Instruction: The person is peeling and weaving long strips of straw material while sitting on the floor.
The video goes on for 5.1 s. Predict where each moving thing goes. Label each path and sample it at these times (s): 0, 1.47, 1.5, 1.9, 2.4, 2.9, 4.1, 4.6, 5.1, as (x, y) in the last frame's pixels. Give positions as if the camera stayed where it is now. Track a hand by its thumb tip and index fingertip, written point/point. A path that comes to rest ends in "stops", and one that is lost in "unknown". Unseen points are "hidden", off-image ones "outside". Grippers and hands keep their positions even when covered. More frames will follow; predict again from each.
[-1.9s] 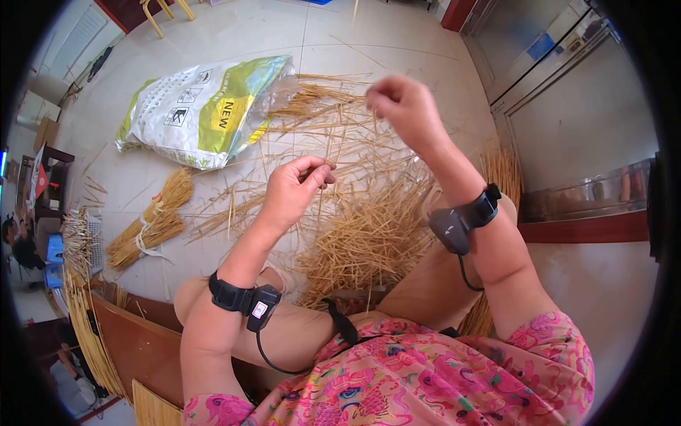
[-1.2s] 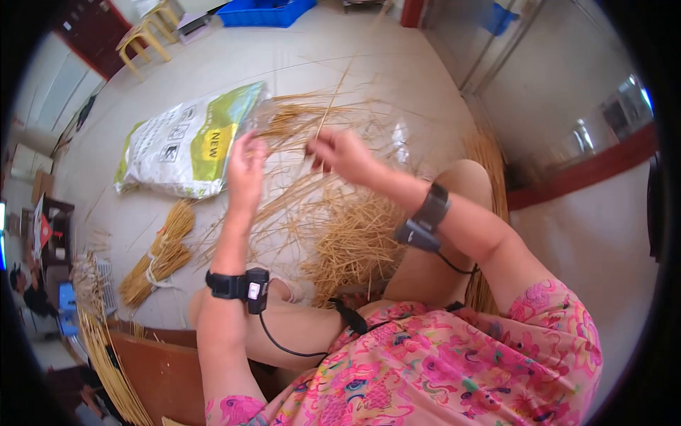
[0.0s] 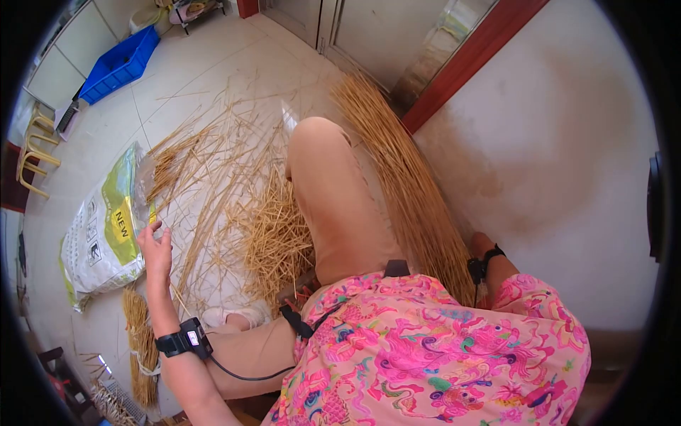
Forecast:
long straw stalk: hidden hidden hidden (204, 213) (192, 210) (183, 214) (177, 192) (127, 134) (46, 222)
left hand: (166, 229)/(159, 223) (199, 263)/(197, 261) (199, 262)/(197, 260) (198, 245)/(197, 241) (183, 241)/(182, 240) (168, 251)/(164, 249) (160, 243)/(158, 243) (126, 207)/(123, 201) (58, 232)/(58, 222)
right hand: (474, 248)/(476, 246) (193, 211)/(192, 199) (194, 212)/(192, 200) (192, 216)/(187, 204) (195, 217)/(191, 204) (201, 208)/(200, 192) (201, 172)/(211, 159) (173, 181)/(175, 170) (135, 248)/(129, 232)

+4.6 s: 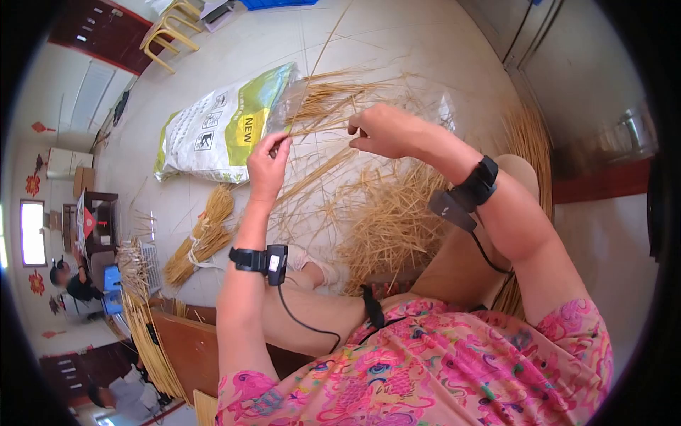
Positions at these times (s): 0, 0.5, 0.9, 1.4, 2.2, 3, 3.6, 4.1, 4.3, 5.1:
long straw stalk: (310, 78) (197, 125) (215, 148) (251, 126) (262, 128) (328, 93) (311, 109) (323, 100) stops
left hand: (287, 142)/(285, 135) (212, 141)/(213, 131) (191, 140)/(193, 130) (263, 141)/(271, 138) (260, 131)/(268, 126) (347, 195)/(354, 193) (331, 185)/(337, 186) (335, 184)/(339, 190) (335, 183)/(339, 189) (330, 179)/(334, 183)
right hand: (355, 144)/(356, 133) (295, 185)/(290, 168) (298, 198)/(297, 195) (303, 178)/(303, 176) (305, 150)/(306, 157) (329, 99)/(328, 104) (322, 167)/(327, 169) (329, 144)/(329, 148) (330, 142)/(330, 148) (325, 160)/(330, 163)

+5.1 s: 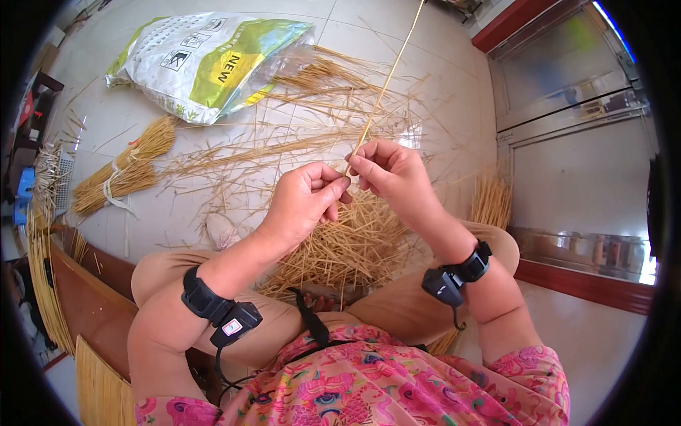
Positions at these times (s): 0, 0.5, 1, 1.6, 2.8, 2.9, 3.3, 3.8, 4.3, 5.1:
long straw stalk: (384, 89) (378, 89) (377, 91) (378, 91) (365, 135) (351, 90) (366, 88) (358, 88) (358, 89) (376, 88)
left hand: (345, 182)/(346, 188) (349, 186)/(347, 193) (351, 188)/(349, 195) (350, 188)/(350, 196) (350, 186)/(356, 192) (350, 185)/(356, 191) (348, 185)/(350, 190) (351, 185)/(357, 193) stops
right hand: (354, 159)/(354, 164) (355, 170)/(354, 171) (357, 168)/(357, 170) (359, 164)/(361, 168) (360, 167)/(363, 175) (359, 167)/(362, 175) (353, 177)/(354, 180) (358, 176)/(356, 178) (357, 177)/(357, 176) (357, 169)/(360, 173)

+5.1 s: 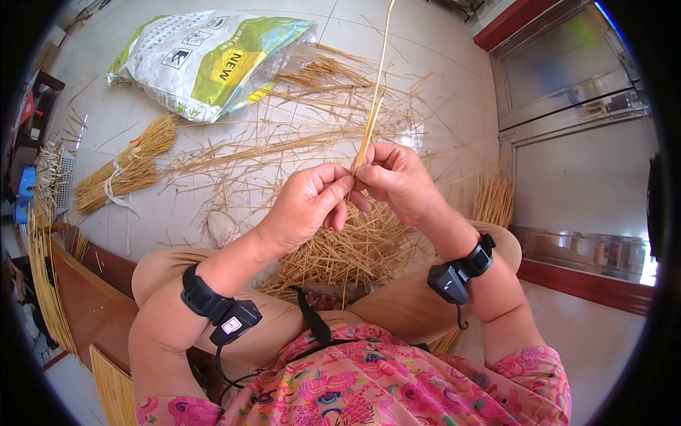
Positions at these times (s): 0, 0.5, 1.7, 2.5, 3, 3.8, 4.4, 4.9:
long straw stalk: (378, 85) (382, 86) (358, 87) (372, 97) (381, 95) (395, 95) (395, 96) (406, 97)
left hand: (350, 179)/(361, 188) (350, 180)/(362, 190) (345, 151)/(346, 147) (352, 168)/(354, 168) stops
right hand: (359, 167)/(361, 172) (364, 166)/(364, 169) (338, 182)/(342, 182) (363, 156)/(361, 158) (362, 162)/(364, 162) stops

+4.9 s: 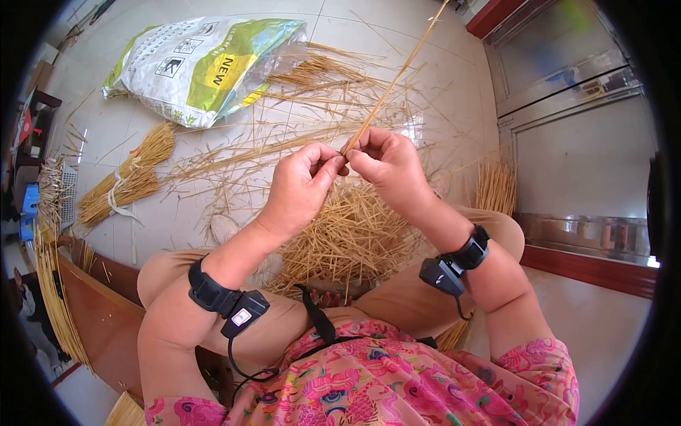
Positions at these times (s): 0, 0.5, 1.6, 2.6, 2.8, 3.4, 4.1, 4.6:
long straw stalk: (392, 85) (392, 86) (378, 82) (353, 76) (404, 62) (485, 36) (536, 120) (485, 162)
right hand: (350, 156)/(348, 155) (354, 153)/(352, 155) (353, 152)/(353, 153) (377, 185)/(378, 181) (391, 101)/(380, 98) (458, 73)/(441, 62) (442, 89)/(425, 75) (368, 142)/(361, 132)

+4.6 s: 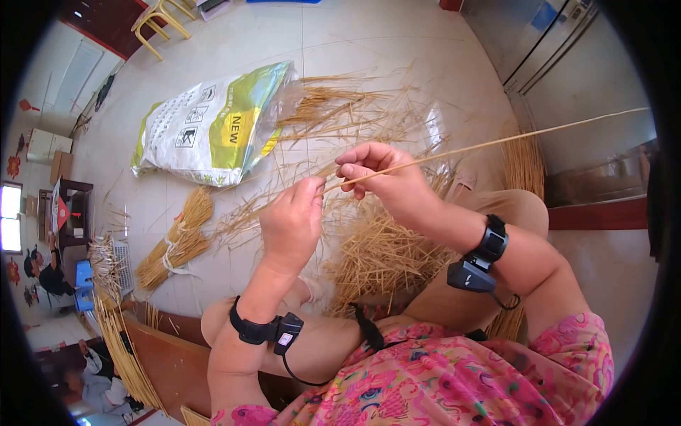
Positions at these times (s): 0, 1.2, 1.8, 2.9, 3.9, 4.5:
long straw stalk: (468, 148) (397, 92) (391, 88) (392, 86) (391, 88) (398, 93)
left hand: (320, 196)/(319, 184) (324, 184)/(324, 172) (328, 181)/(329, 166) (335, 181)/(331, 169) stops
right hand: (348, 172)/(342, 164) (334, 173)/(338, 176) (339, 171)/(339, 173) stops

